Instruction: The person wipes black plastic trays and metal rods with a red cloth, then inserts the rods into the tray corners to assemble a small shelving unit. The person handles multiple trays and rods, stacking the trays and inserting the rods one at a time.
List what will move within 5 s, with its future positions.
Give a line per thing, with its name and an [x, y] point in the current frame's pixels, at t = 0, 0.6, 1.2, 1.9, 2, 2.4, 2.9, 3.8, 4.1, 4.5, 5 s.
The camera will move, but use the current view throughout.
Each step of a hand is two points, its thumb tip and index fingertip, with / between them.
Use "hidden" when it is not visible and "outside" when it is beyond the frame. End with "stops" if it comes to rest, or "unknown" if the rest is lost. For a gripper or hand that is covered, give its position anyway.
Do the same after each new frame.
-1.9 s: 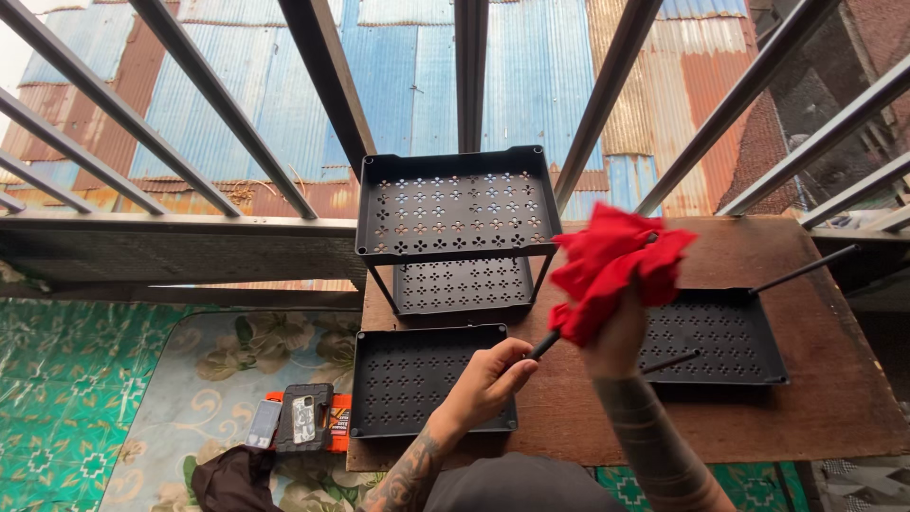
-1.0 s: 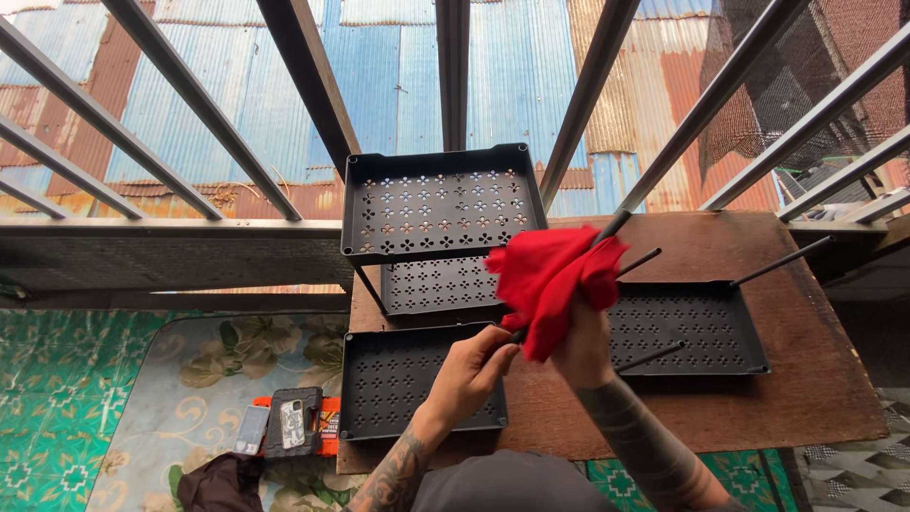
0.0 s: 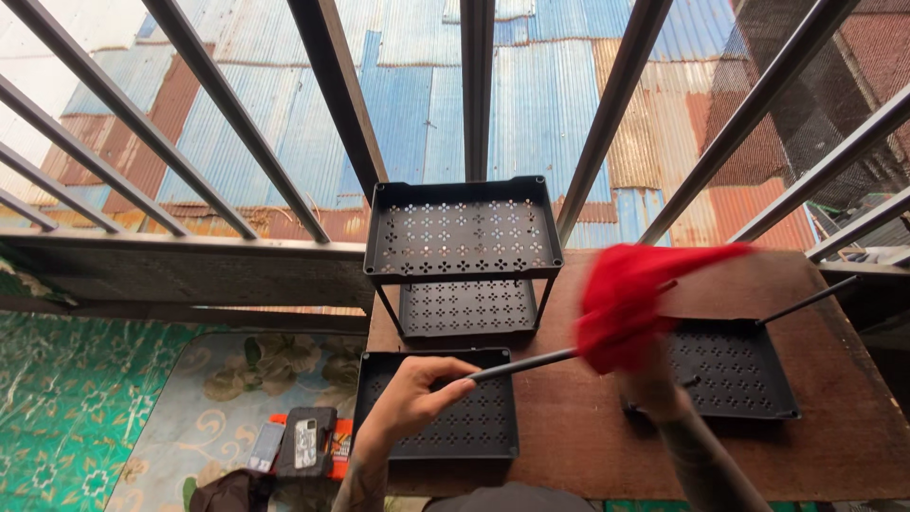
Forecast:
red cloth: [633, 299] [530, 389] [664, 356] [798, 296] [760, 315] [762, 300] [807, 291] [881, 272] [762, 294] [704, 299] [729, 252]
black metal rod: [547, 358] [514, 375] [654, 337] [773, 340] [791, 312] [791, 309] [792, 327] [788, 340] [750, 325] [708, 311] [675, 330]
left hand: [472, 384]/[480, 373] [511, 356]/[504, 358] [632, 357]/[616, 356] [728, 390]/[711, 384] [738, 376]/[731, 369] [734, 379]/[721, 376] [746, 384]/[734, 383] [725, 385]/[728, 395] [710, 388]/[710, 398] [682, 392]/[677, 390] [636, 383]/[644, 390]
right hand: [592, 331]/[592, 329] [537, 402]/[524, 398] [668, 377]/[665, 359] [810, 321]/[793, 306] [789, 323]/[777, 302] [798, 315]/[779, 299] [836, 295]/[801, 279] [862, 288]/[823, 286] [783, 295]/[752, 286] [734, 300]/[694, 288] [740, 272]/[698, 262]

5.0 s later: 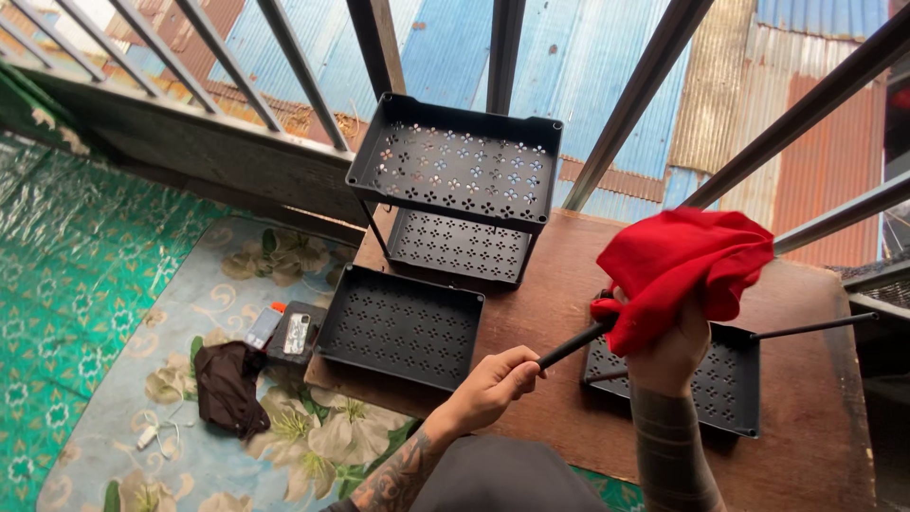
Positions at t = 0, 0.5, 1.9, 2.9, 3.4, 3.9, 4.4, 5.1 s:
red cloth: [682, 270] [492, 322] [403, 305] [544, 283] [540, 272] [502, 270] [532, 299] [498, 283]
black metal rod: [597, 331] [509, 295] [390, 307] [474, 305] [474, 300] [489, 283] [483, 319] [466, 300]
left hand: [537, 368]/[546, 378] [438, 353]/[446, 348] [386, 278]/[377, 270] [420, 327]/[425, 332] [416, 317]/[423, 310] [425, 314]/[437, 335] [426, 332]/[429, 352] [424, 328]/[431, 324]
right hand: [684, 293]/[650, 273] [493, 334]/[489, 316] [389, 315]/[389, 303] [553, 281]/[533, 249] [550, 276]/[528, 248] [517, 282]/[509, 255] [548, 302]/[529, 279] [507, 297]/[511, 273]

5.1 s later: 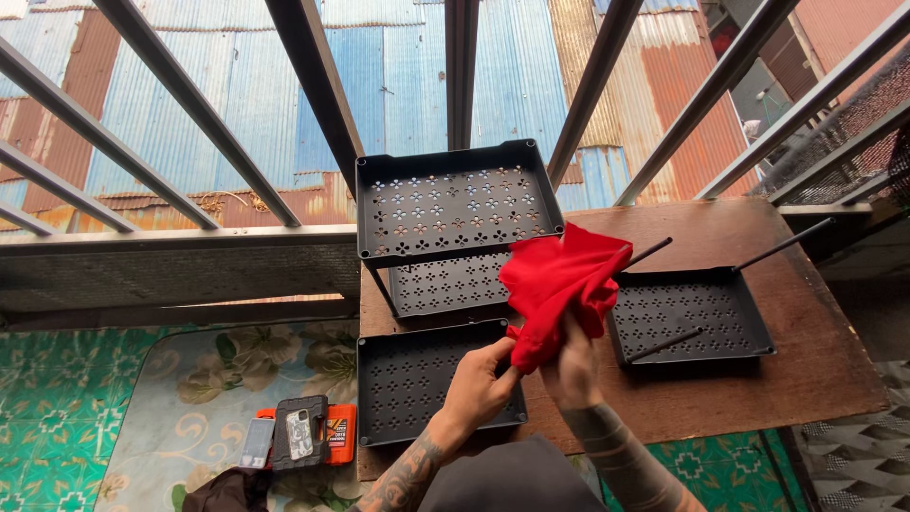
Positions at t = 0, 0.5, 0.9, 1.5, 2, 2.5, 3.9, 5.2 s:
red cloth: [563, 287] [529, 293] [473, 358] [483, 332] [485, 355] [477, 378] [442, 332] [442, 332]
black metal rod: [547, 316] [532, 316] [471, 348] [483, 321] [462, 328] [390, 348] [706, 306] [863, 281]
left hand: [529, 360]/[528, 352] [508, 371]/[510, 374] [435, 311]/[451, 308] [422, 313]/[426, 304] [434, 328]/[439, 287] [291, 305]/[288, 300] [574, 340]/[581, 351] [770, 302]/[766, 286]
right hand: [584, 296]/[568, 273] [536, 324]/[522, 306] [474, 375]/[464, 362] [505, 362]/[500, 356] [494, 372]/[481, 358] [485, 391]/[475, 379] [654, 317]/[647, 312] [827, 277]/[823, 274]

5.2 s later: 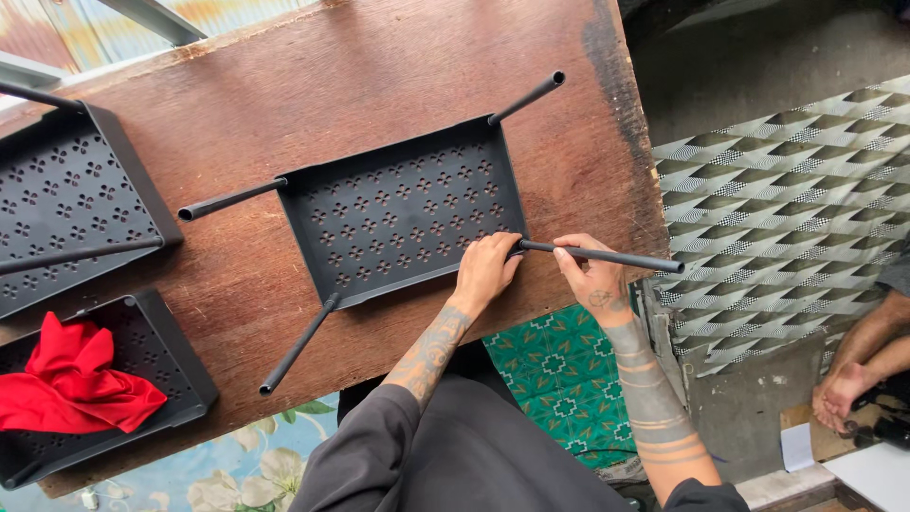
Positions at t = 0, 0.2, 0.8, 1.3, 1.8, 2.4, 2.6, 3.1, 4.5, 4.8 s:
black metal rod: [597, 256] [588, 265] [570, 257] [554, 259] [538, 257] [543, 257] [550, 260] [552, 261] [580, 254] [580, 254]
black perforated plastic tray: [97, 387] [97, 387] [97, 387] [97, 387] [97, 387] [97, 387] [97, 387] [97, 387] [97, 387] [142, 372]
left hand: [519, 259]/[518, 237] [519, 259]/[522, 238] [520, 257]/[525, 235] [514, 265]/[517, 244] [510, 263]/[514, 245] [512, 264]/[517, 246] [514, 264]/[520, 247] [515, 267]/[519, 250] [198, 423]/[201, 412] [53, 422]/[15, 415]
right hand: [558, 250]/[558, 243] [553, 256]/[554, 246] [536, 254]/[543, 244] [586, 299]/[569, 276] [554, 290]/[566, 289] [559, 279]/[565, 273] [560, 288]/[567, 280] [557, 293]/[556, 282] [214, 449]/[217, 430] [127, 416]/[86, 377]

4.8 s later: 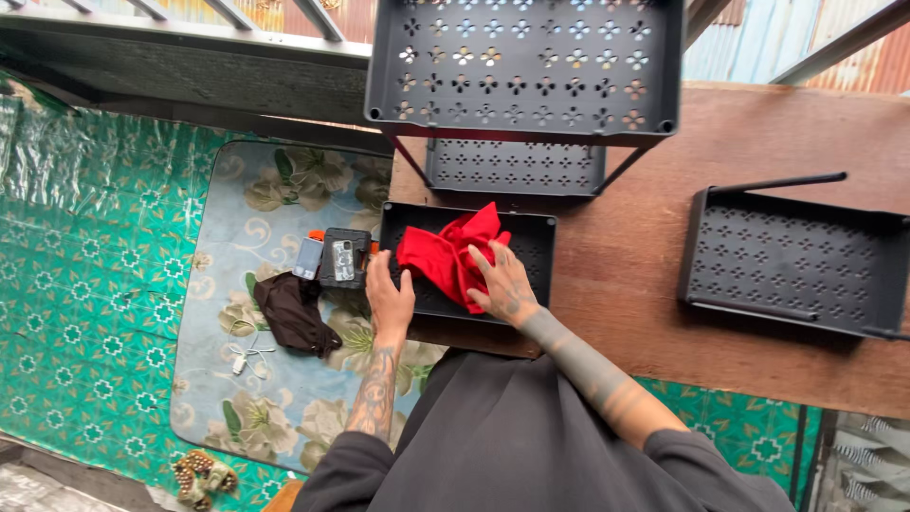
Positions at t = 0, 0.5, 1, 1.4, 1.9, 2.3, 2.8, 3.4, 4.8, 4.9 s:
red cloth: [452, 256] [467, 287] [512, 268] [439, 256] [521, 322] [453, 297] [531, 324] [448, 264] [516, 272] [493, 262]
black perforated plastic tray: [466, 265] [484, 291] [503, 296] [502, 294] [495, 296] [501, 297] [499, 297] [505, 295] [499, 279] [496, 274]
left hand: [406, 270]/[388, 250] [396, 288]/[394, 264] [418, 294]/[416, 251] [414, 293]/[412, 251] [412, 291]/[408, 252] [417, 284]/[413, 254] [416, 281]/[412, 255] [418, 282]/[414, 256] [414, 279]/[407, 255] [410, 278]/[403, 255]
right hand: [468, 292]/[469, 244] [490, 311]/[487, 288] [518, 285]/[530, 253] [429, 276]/[428, 245] [533, 343]/[527, 335] [428, 322]/[429, 297] [538, 351]/[537, 338] [439, 265]/[430, 247] [521, 280]/[536, 245] [495, 268]/[511, 235]

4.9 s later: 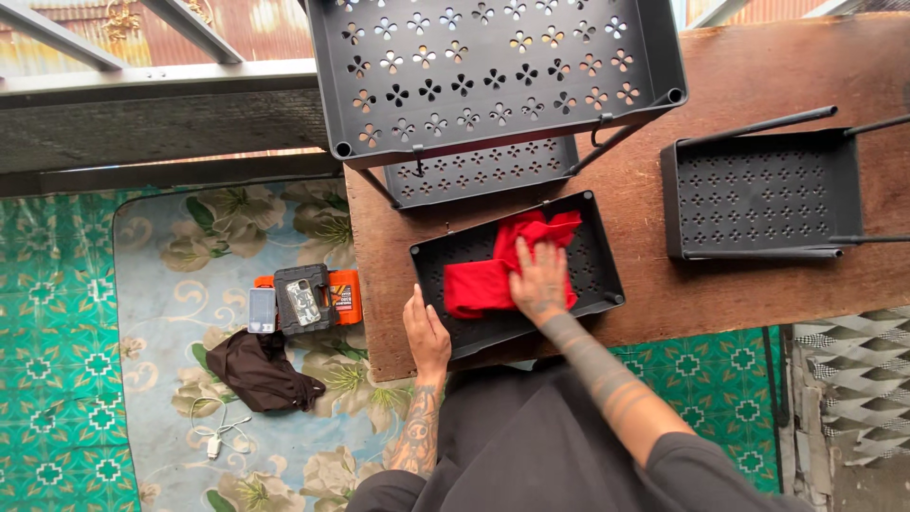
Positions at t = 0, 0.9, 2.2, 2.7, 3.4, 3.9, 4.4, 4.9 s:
red cloth: [509, 266] [460, 281] [459, 265] [534, 236] [535, 246] [507, 307] [474, 312] [502, 299]
right hand: [511, 272]/[521, 235] [457, 315]/[448, 291] [446, 269]/[431, 255] [533, 238]/[540, 210] [555, 241]/[552, 212] [526, 321]/[515, 313] [464, 335]/[458, 328] [514, 320]/[512, 306]

